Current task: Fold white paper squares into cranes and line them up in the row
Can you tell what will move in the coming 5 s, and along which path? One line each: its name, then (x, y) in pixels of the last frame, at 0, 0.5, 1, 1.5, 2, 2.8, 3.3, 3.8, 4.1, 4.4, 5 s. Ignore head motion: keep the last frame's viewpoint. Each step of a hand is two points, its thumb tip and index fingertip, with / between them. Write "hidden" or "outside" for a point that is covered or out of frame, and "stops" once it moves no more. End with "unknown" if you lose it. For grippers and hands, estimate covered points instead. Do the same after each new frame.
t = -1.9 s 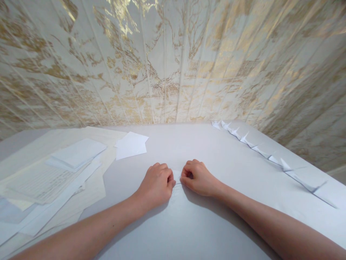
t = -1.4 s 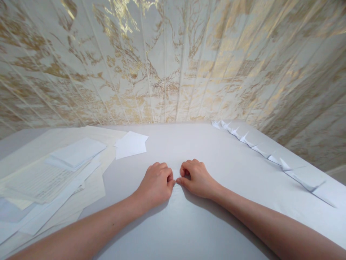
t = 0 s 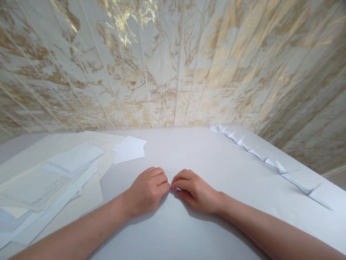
partly folded white paper crane: (174, 188) (168, 184) (167, 184) (167, 183) (167, 183) (167, 183) (167, 184) (165, 184) (166, 186) (170, 186) (170, 185)
left hand: (167, 186)/(166, 193) (161, 186)/(163, 190) (161, 185)/(160, 192) (158, 183)/(159, 189) (159, 183)/(160, 188) (163, 182)/(158, 189) (160, 184)/(160, 190) (157, 187)/(162, 180) (158, 187)/(166, 184) (164, 207)/(173, 191) (163, 209)/(170, 193)
right hand: (178, 190)/(171, 193) (175, 189)/(173, 192) (175, 187)/(173, 191) (176, 185)/(175, 190) (174, 183)/(175, 189) (174, 184)/(175, 188) (173, 184)/(175, 188) (175, 185)/(172, 187) (174, 186)/(170, 188) (174, 185)/(173, 187) (174, 182)/(175, 184)

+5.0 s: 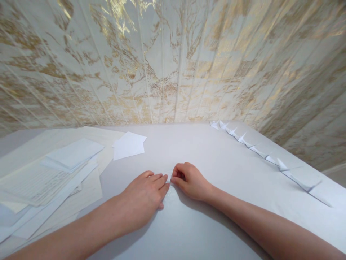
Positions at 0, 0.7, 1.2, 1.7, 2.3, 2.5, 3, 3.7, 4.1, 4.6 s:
partly folded white paper crane: (170, 181) (164, 184) (167, 182) (171, 186) (168, 180) (168, 182) (160, 164) stops
left hand: (163, 204)/(170, 189) (158, 213)/(162, 194) (162, 214)/(161, 198) (171, 220)/(169, 185) (161, 180)/(167, 170) (162, 182)/(167, 176) (161, 165)/(154, 168) (160, 164)/(157, 168) (159, 164)/(158, 168) (160, 164)/(160, 168)
right hand: (174, 178)/(175, 180) (176, 188)/(165, 185) (184, 193)/(170, 185) (181, 193)/(171, 184) (184, 188)/(175, 186) (178, 187)/(171, 180) (162, 164)/(163, 164) stops

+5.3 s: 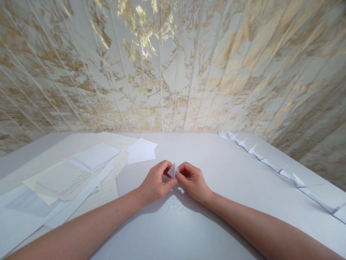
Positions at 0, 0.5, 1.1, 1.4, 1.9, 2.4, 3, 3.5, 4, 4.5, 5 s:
partly folded white paper crane: (172, 172) (174, 170) (174, 175) (171, 173) (171, 174) (169, 169) (168, 186) (169, 187) (172, 187) (172, 188) (172, 183)
left hand: (177, 180)/(173, 176) (175, 172)/(172, 176) (175, 175)/(170, 177) (177, 177)/(175, 174) (171, 166)/(169, 174) (172, 167)/(170, 163) (165, 181)/(168, 182) (163, 181)/(163, 187) (168, 184)/(166, 188) (167, 182)/(165, 186) (164, 178)/(167, 183)
right hand: (176, 174)/(177, 177) (175, 171)/(178, 173) (178, 168)/(180, 177) (175, 170)/(177, 181) (177, 168)/(175, 182) (175, 170)/(174, 185) (174, 185)/(169, 185) (174, 182)/(171, 185) (173, 182)/(173, 185) (174, 181)/(172, 184) (173, 183)/(172, 182)

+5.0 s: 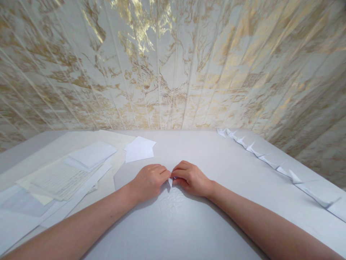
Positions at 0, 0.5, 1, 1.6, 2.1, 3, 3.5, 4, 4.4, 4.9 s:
partly folded white paper crane: (170, 181) (168, 178) (172, 174) (174, 173) (173, 167) (171, 167) (170, 170) (171, 170) (170, 169) (169, 167)
left hand: (162, 176)/(166, 181) (160, 175)/(165, 178) (168, 171)/(168, 175) (169, 170)/(171, 168) (167, 165)/(166, 169) (169, 170)/(169, 156) (172, 174)/(174, 165) (172, 174)/(167, 176) (169, 171)/(169, 171) (167, 166)/(164, 160)
right hand: (172, 181)/(170, 180) (173, 177)/(170, 178) (176, 173)/(173, 176) (177, 166)/(175, 169) (178, 167)/(174, 167) (177, 171)/(173, 164) (175, 174)/(171, 169) (172, 179)/(168, 169) (175, 167)/(172, 170) (174, 171)/(170, 172)

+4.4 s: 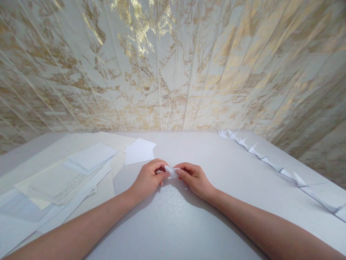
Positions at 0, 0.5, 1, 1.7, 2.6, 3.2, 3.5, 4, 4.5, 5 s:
partly folded white paper crane: (171, 172) (169, 170) (169, 174) (175, 177) (174, 177) (173, 180) (175, 178) (173, 176) (172, 174) (173, 177)
left hand: (170, 174)/(170, 173) (167, 169)/(164, 162) (165, 173)/(171, 173) (173, 181)/(177, 181) (172, 179)/(177, 175) (174, 186)/(179, 175) (170, 182)/(178, 175) (173, 172)/(168, 174) (171, 171)/(169, 173) (167, 175)/(170, 179)
right hand: (176, 170)/(172, 173) (174, 174)/(170, 175) (174, 180)/(171, 181) (176, 172)/(175, 183) (178, 179)/(180, 187) (182, 178)/(181, 185) (182, 174)/(180, 182) (181, 174)/(180, 174) (178, 177)/(180, 180) (176, 182)/(177, 187)

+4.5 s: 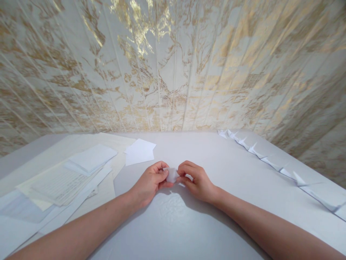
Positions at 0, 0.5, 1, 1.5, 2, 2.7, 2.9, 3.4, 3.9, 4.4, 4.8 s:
left hand: (171, 171)/(169, 173) (167, 175)/(170, 179) (165, 168)/(165, 174) (170, 172)/(169, 173) (173, 173)/(169, 170) (173, 170)/(172, 176) (173, 174)/(177, 172) (172, 173)/(174, 181) (170, 173)/(169, 171) stops
right hand: (178, 177)/(180, 181) (176, 182)/(177, 187) (177, 174)/(180, 175) (181, 173)/(176, 177) (180, 174)/(175, 175) (178, 172)/(178, 175) (180, 169)/(180, 171) (177, 173)/(177, 174) (177, 174)/(178, 175) stops

